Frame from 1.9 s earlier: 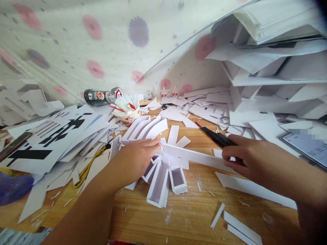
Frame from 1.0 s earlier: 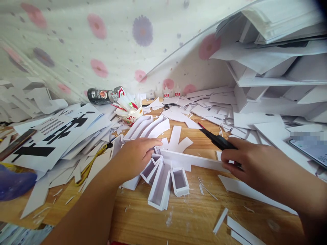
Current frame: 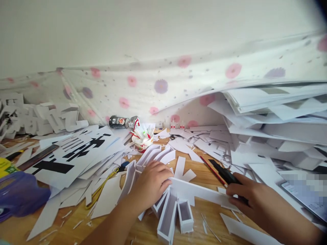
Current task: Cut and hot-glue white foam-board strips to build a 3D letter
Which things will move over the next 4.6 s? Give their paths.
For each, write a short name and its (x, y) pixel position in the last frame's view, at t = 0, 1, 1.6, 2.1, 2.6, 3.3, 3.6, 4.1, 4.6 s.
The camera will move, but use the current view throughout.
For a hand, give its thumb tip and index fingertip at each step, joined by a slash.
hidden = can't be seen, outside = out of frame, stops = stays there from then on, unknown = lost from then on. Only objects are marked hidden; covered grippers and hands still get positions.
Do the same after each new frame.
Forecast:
black utility knife: (225, 176) (199, 101) (202, 70) outside hidden outside hidden hidden hidden
narrow white foam strip: (202, 193) (212, 167) stops
long white foam strip: (230, 88) (258, 86) (253, 77) (188, 29) hidden hidden hidden hidden hidden
left hand: (170, 180)/(172, 181) (163, 178)/(173, 179) (158, 169)/(166, 172) (130, 157)/(127, 142) unknown
right hand: (231, 195)/(230, 202) (202, 114)/(197, 111) (207, 82)/(208, 81) outside unknown

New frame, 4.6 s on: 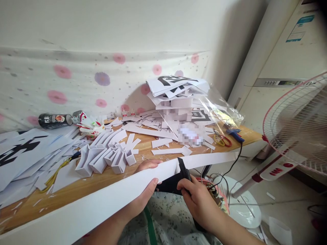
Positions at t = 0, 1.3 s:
black utility knife: (185, 174) (197, 157)
long white foam strip: (115, 197) (119, 184)
left hand: (155, 176)/(156, 166) (154, 180)/(149, 165)
right hand: (187, 190)/(178, 192) (189, 177)/(184, 160)

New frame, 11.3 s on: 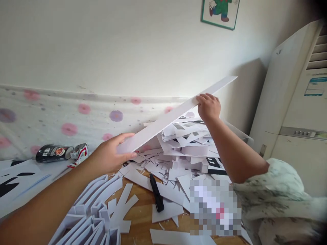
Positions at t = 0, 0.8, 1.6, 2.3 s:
long white foam strip: (176, 114) (167, 126) (143, 157) (199, 205)
3D foam-board letter: (95, 218) (95, 218) (95, 218) (91, 230)
right hand: (199, 104)/(195, 102) (184, 125)/(182, 124) (195, 154)/(200, 142) (163, 200)/(160, 189)

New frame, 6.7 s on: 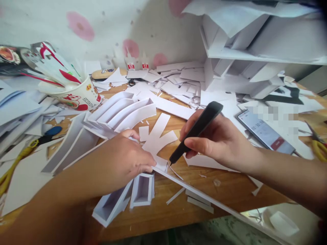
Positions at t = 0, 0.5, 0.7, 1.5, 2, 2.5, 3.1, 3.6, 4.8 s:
black utility knife: (197, 131) (202, 118) (209, 124) (194, 129) hidden (199, 132) (182, 139) stops
long white foam strip: (225, 203) (214, 191) (215, 191) (215, 197) (232, 221) outside (204, 197) (177, 188) hidden
right hand: (183, 141)/(189, 134) (178, 144)/(184, 133) (185, 160)/(183, 150) (178, 161)/(186, 152) (173, 155)/(183, 143) (204, 125)/(188, 121) (195, 214)/(192, 163) (174, 207)/(168, 147) unknown

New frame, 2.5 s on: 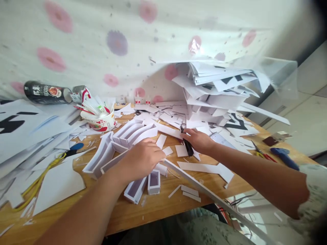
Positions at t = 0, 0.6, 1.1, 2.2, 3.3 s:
black utility knife: (187, 143) (179, 139) stops
long white foam strip: (215, 198) (190, 165) (179, 157) hidden hidden
small white foam piece: hidden hidden hidden (154, 146) (149, 136)
left hand: (163, 154)/(162, 162) (164, 155)/(177, 148) (155, 150)/(166, 134) (154, 154)/(158, 141) (156, 137)/(156, 136)
right hand: (190, 140)/(181, 138) (187, 180)/(184, 156) (177, 171)/(174, 143) unknown

